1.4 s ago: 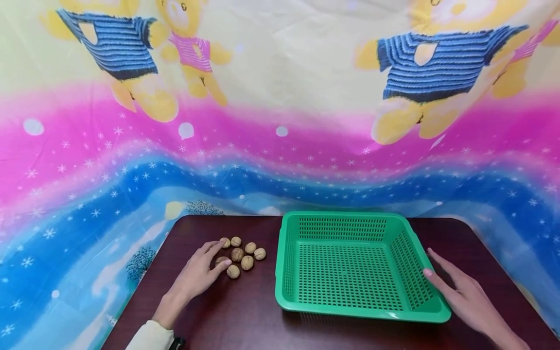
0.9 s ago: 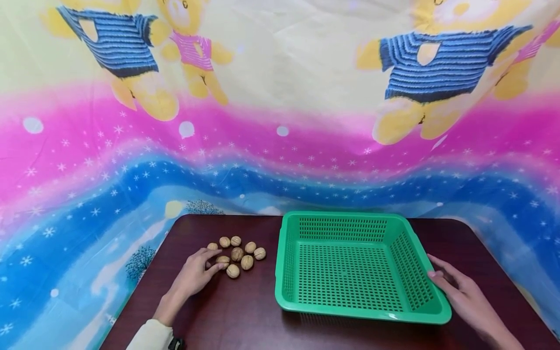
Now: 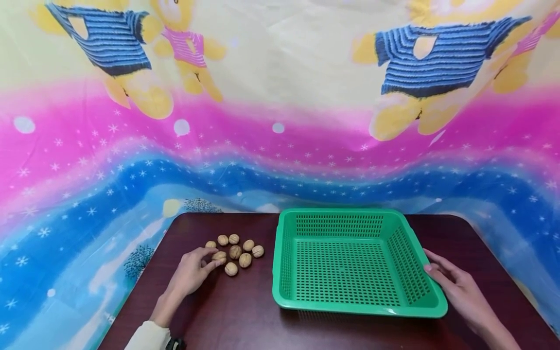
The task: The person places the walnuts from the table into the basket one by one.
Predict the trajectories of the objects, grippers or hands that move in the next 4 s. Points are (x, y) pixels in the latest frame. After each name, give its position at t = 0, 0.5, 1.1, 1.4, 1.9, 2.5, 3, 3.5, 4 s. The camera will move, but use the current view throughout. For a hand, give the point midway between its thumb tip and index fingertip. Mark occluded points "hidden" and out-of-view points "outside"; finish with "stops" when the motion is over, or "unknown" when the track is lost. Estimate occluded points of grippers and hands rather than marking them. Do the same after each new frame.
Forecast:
large brown walnut: (220, 258) (248, 237) (286, 231) (304, 233) (325, 240) (337, 252) (336, 258) (336, 260) (329, 264)
left hand: (221, 257) (251, 240) (290, 233) (309, 234) (331, 243) (342, 256) (341, 261) (341, 262) (341, 254)

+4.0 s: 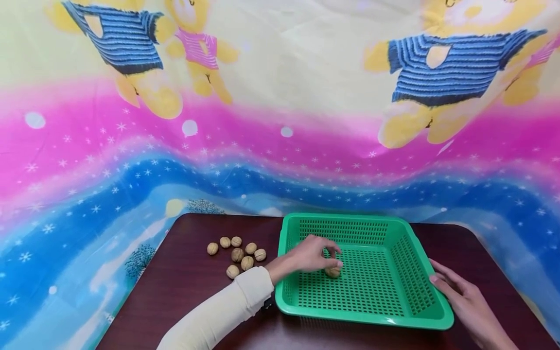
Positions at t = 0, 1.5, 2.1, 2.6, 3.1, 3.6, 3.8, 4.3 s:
small tan walnut: (213, 249) (213, 249) (213, 249) (212, 248) (226, 239) (256, 232) (271, 231) (306, 237)
left hand: (346, 261) (226, 232) (217, 246) (216, 247) (229, 239) (259, 232) (275, 230) (310, 236)

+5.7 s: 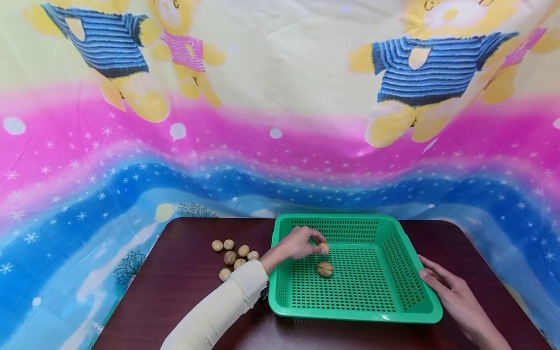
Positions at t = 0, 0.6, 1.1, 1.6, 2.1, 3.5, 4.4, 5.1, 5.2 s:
light tan walnut: (217, 246) (217, 246) (217, 246) (217, 246) (217, 246) (215, 243) (244, 231) (291, 236) (297, 238)
left hand: (330, 248) (328, 248) (325, 235) (267, 219) (229, 226) (219, 241) (249, 230) (296, 236) (303, 238)

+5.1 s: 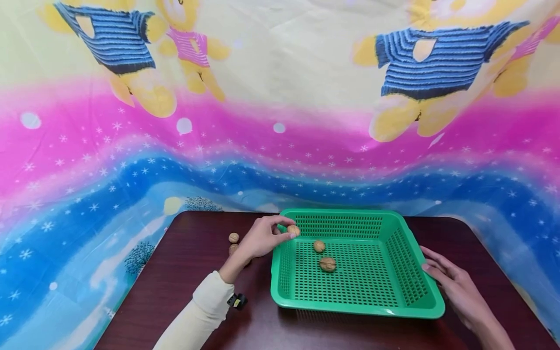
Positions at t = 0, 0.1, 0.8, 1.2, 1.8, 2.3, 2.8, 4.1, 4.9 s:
light tan walnut: (293, 230) (300, 233) (332, 252) (332, 264) (330, 273) (324, 290) stops
left hand: (299, 231) (306, 233) (338, 254) (339, 268) (337, 276) (336, 274) (332, 250) (238, 246) (237, 246)

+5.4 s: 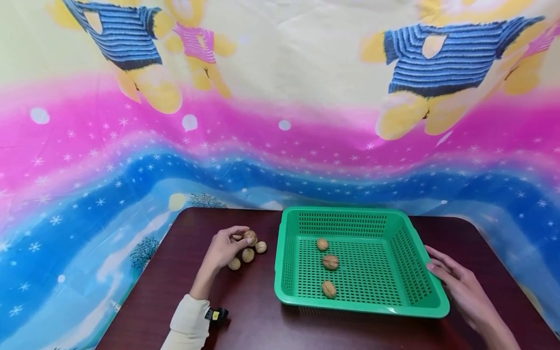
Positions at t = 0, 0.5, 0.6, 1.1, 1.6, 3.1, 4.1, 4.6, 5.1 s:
dark brown walnut: (250, 237) (275, 229) (281, 227) (313, 233) (340, 250) (350, 291) stops
left hand: (253, 235) (280, 227) (286, 226) (319, 234) (346, 250) (346, 269) (287, 229) (251, 238) (239, 251)

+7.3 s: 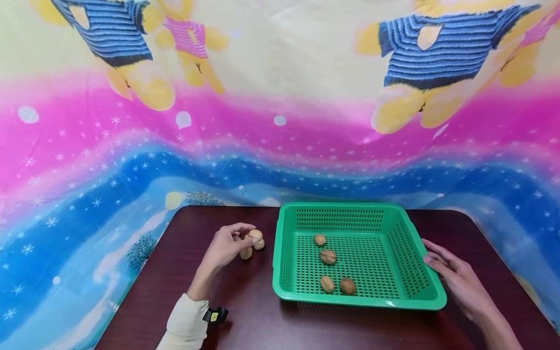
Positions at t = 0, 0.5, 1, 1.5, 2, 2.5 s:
pale round walnut: (255, 236) (295, 226) (322, 238) (338, 248) (339, 258) (335, 265)
left hand: (259, 235) (300, 227) (329, 239) (345, 250) (346, 261) (341, 267)

